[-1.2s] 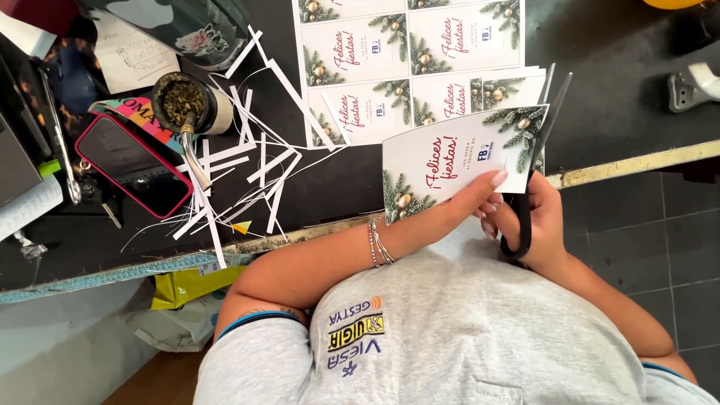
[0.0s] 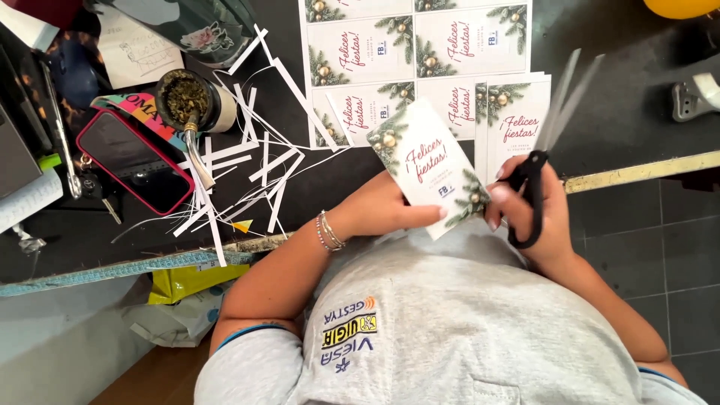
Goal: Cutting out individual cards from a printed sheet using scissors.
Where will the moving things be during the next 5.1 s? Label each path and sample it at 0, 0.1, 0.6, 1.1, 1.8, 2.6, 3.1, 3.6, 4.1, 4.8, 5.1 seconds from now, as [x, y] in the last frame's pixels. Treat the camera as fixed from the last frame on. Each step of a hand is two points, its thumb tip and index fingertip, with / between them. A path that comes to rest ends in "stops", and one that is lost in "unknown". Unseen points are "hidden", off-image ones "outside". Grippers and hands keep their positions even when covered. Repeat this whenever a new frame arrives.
black-handled scissors: [539, 158] [535, 163] [518, 174] [491, 189] [495, 184] [497, 182] [498, 182] [528, 185] stops
single Felices fiestas greeting card: [429, 168] [432, 160] [451, 125] [433, 94] [445, 99] [450, 97] [455, 97] [493, 140] [487, 132] [489, 133] [492, 136]
left hand: [444, 206]/[446, 186] [443, 207]/[445, 181] [432, 156]/[439, 130] [437, 152]/[424, 104] [445, 156]/[434, 107] [448, 161]/[440, 112] [450, 163]/[442, 113] [476, 189]/[477, 141] [476, 190]/[478, 140] [479, 193]/[480, 141] [478, 196]/[479, 143]
right hand: [493, 189]/[502, 176] [484, 191]/[501, 178] [478, 209]/[488, 186] [464, 232]/[466, 207] [466, 222]/[469, 206] [468, 218]/[472, 210] [471, 216]/[475, 210] [485, 213]/[493, 204] [483, 217]/[492, 207] [486, 211]/[495, 208] [486, 210]/[495, 209]

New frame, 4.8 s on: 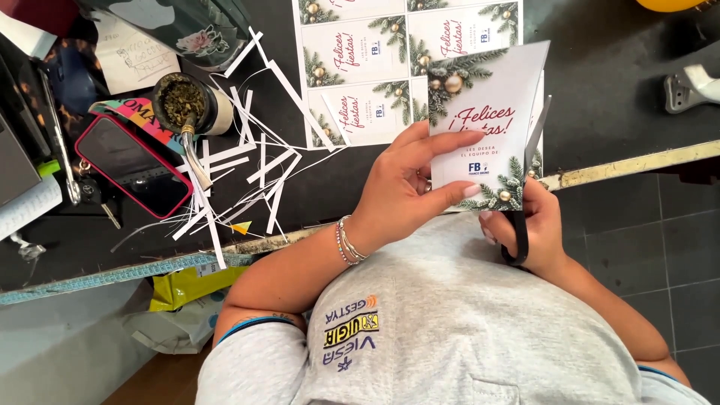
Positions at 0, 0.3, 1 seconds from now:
black-handled scissors: [526, 180] [526, 180] [519, 207]

